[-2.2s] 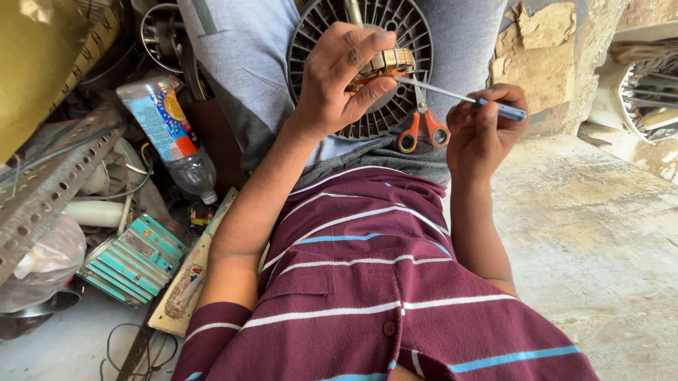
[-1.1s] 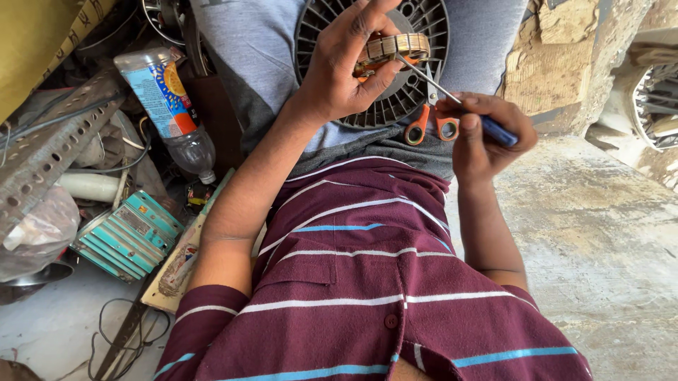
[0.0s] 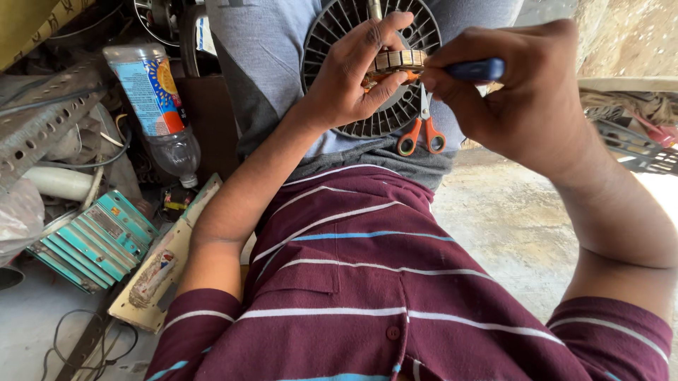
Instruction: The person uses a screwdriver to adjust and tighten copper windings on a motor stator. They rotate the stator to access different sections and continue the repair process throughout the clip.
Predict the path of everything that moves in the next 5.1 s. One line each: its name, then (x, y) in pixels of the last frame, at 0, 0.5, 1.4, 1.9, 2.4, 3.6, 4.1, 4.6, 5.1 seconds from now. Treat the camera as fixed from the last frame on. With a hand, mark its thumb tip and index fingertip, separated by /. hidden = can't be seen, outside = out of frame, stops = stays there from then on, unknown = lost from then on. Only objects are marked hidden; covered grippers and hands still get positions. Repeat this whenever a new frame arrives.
motor stator with copper windings: (392, 65) (392, 74) (400, 52) (404, 57) (403, 67) (405, 42) (403, 43) (402, 38) (401, 64)
blue-handled screwdriver: (458, 71) (439, 59) (462, 97) (460, 56) (451, 32) (443, 48) (495, 50) (426, 61) (504, 73)
left hand: (411, 71)/(406, 11) (429, 70)/(422, 63) (422, 77)/(420, 21) (430, 69)/(427, 30) (435, 53)/(432, 49) (421, 57)/(404, 32) (421, 59)/(402, 36) (415, 57)/(401, 21) (416, 80)/(402, 67)
right hand: (434, 65)/(438, 69) (415, 78)/(432, 71) (435, 98)/(437, 94) (440, 64)/(449, 63) (388, 26)/outside (589, 53)/(514, 68) (545, 52)/(493, 82) (447, 37)/(443, 73) (567, 19)/(533, 70)

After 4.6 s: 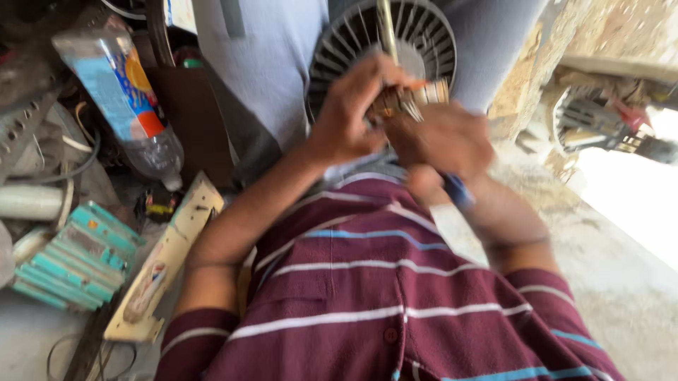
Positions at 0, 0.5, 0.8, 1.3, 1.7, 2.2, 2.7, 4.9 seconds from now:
motor stator with copper windings: (407, 99) (402, 117) (400, 108) (398, 114) (394, 121) (396, 116) (406, 113) (404, 136)
blue-handled screwdriver: (440, 167) (509, 149) (473, 137) (458, 141) (429, 144) (436, 124) (521, 80) hidden
left hand: (420, 121)/(407, 82) (420, 142)/(404, 122) (411, 133)/(395, 113) (411, 137)/(394, 116) (410, 142)/(395, 119) (410, 141)/(396, 109) (441, 116)/(442, 96) (452, 120)/(439, 106)
right hand: (468, 172)/(453, 165) (580, 118)/(536, 147) (585, 97)/(551, 129) (512, 132)/(539, 158) (545, 120)/(538, 154) (592, 92)/(529, 128) (554, 55)/(513, 75) unknown

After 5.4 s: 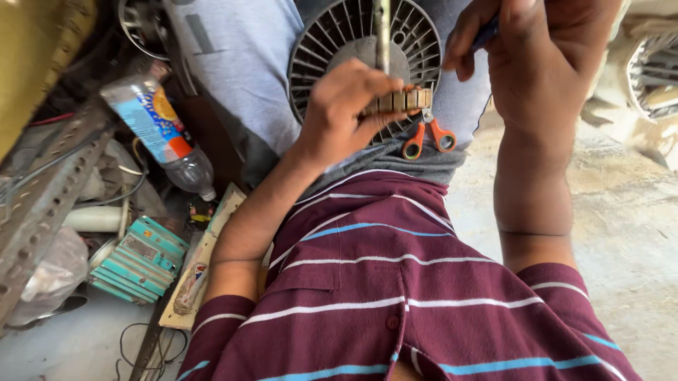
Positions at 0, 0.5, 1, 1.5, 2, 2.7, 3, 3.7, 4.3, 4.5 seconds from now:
motor stator with copper windings: (393, 102) (392, 114) (381, 98) (370, 92) (385, 83) (391, 81) (391, 86) (392, 80) (383, 77) (369, 82)
blue-handled screwdriver: (475, 42) (440, 32) (629, 141) (556, 109) (516, 125) (471, 130) (469, 127) (440, 154) (442, 140) (433, 122)
left hand: (412, 116)/(404, 83) (394, 124)/(388, 115) (393, 128)/(387, 91) (383, 114)/(371, 93) (400, 101)/(382, 72) (387, 96)/(379, 69) (387, 98)/(382, 76) (383, 96)/(378, 74) (377, 88)/(373, 72) (375, 87)/(370, 73)
right hand: (526, 7)/outside (416, 38)/(396, 47) outside (644, 109)/(583, 118) (599, 105)/(527, 115) (473, 142)/(473, 127) (479, 136)/(473, 124) (429, 152)/(442, 157) (415, 135)/(448, 149) (392, 125)/(437, 128)

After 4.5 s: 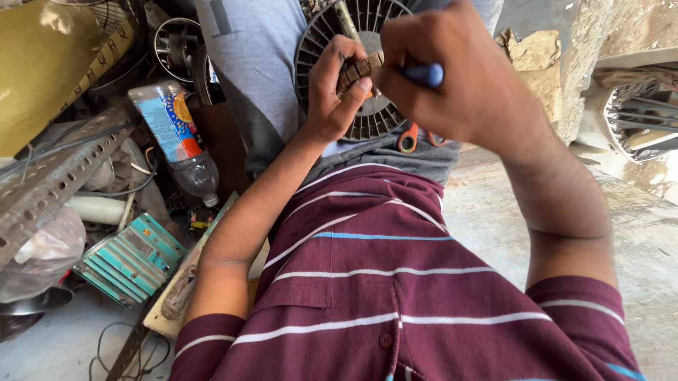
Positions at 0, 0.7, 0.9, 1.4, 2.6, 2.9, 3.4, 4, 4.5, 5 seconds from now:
motor stator with copper windings: (362, 72) (377, 91) (377, 93) (386, 91) (381, 61) (378, 58) (373, 53) (376, 60) (375, 65) (384, 63)
blue-handled screwdriver: (413, 73) (411, 50) (420, 53) hidden (417, 86) (401, 61) (377, 61) (385, 72) (400, 61) (552, 66)
left hand: (367, 76)/(363, 64) (386, 86)/(390, 58) (403, 81)/(402, 75) (395, 80)/(396, 69) (393, 74)/(363, 33) (395, 71)/(362, 33) (389, 62)/(356, 40) (393, 69)/(359, 49) (394, 73)/(360, 44) (384, 83)/(373, 68)
right hand: (379, 77)/(418, 80) (376, 79)/(377, 63) (388, 91)/(390, 78) unknown

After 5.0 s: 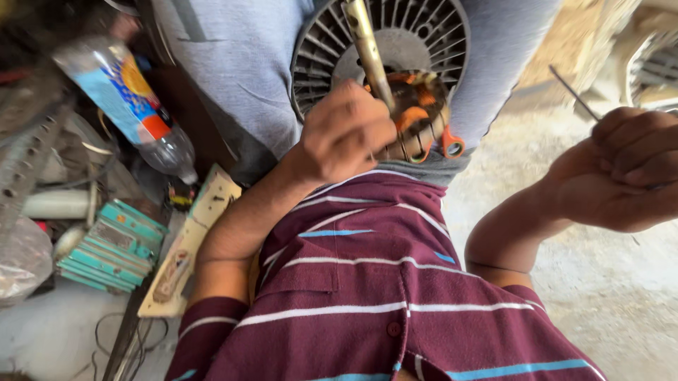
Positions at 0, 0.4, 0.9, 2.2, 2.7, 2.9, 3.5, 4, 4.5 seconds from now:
motor stator with copper windings: (405, 119) (401, 108) (413, 99) (418, 93) (426, 96) (421, 101) (420, 103) (416, 97) (412, 101)
blue-handled screwdriver: (596, 119) (593, 117) (507, 137) (425, 176) (434, 180) (436, 186) (415, 151) (455, 171) (546, 239)
left hand: (401, 139)/(390, 129) (389, 130)/(386, 135) (433, 133)/(402, 89) (419, 94)/(404, 62) (417, 95)/(408, 62) (419, 99)/(408, 68) (427, 104)/(414, 86) (434, 104)/(410, 88) (422, 105)/(397, 94)
right hand: outside/(636, 178) outside/(636, 176) (541, 149)/(509, 132) (419, 171)/(432, 183) (422, 165)/(435, 180) (421, 174)/(435, 188) (387, 177)/(414, 186) (413, 165)/(451, 172) (465, 223)/(504, 219)

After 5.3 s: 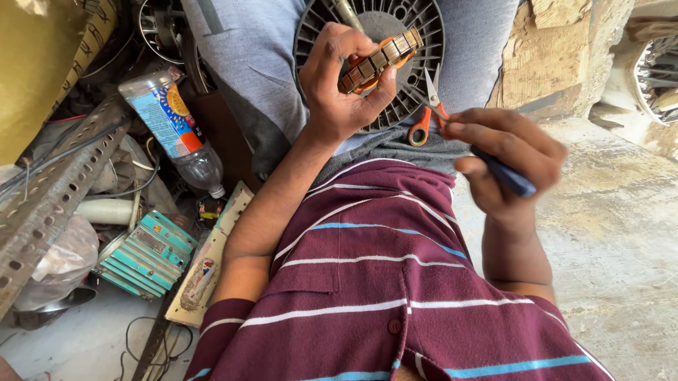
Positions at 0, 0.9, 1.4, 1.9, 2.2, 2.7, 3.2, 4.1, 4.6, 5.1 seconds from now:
motor stator with copper windings: (381, 60) (382, 63) (383, 66) (365, 76) (373, 97) (380, 96) (377, 86) (367, 71) (357, 77) (370, 59)
blue-handled screwdriver: (475, 149) (432, 140) (397, 139) (406, 69) (400, 69) hidden hidden (421, 46) (421, 73) (450, 70)
left hand: (394, 64)/(370, 45) (398, 68)/(375, 46) (400, 71)/(373, 54) (400, 76)/(385, 60) (405, 75)/(393, 73) (399, 66)/(387, 38) (410, 57)/(397, 50) (410, 62)/(377, 45) (390, 66)/(363, 53) (394, 61)/(366, 47)
right hand: (449, 156)/(454, 128) (404, 148)/(421, 133) (374, 126)/(397, 122) (385, 71)/(413, 76) (374, 81)/(405, 78) (265, 84)/(314, 57) (292, 60)/(308, 21) (384, 44)/(391, 67) (386, 68)/(415, 89) outside/(556, 102)

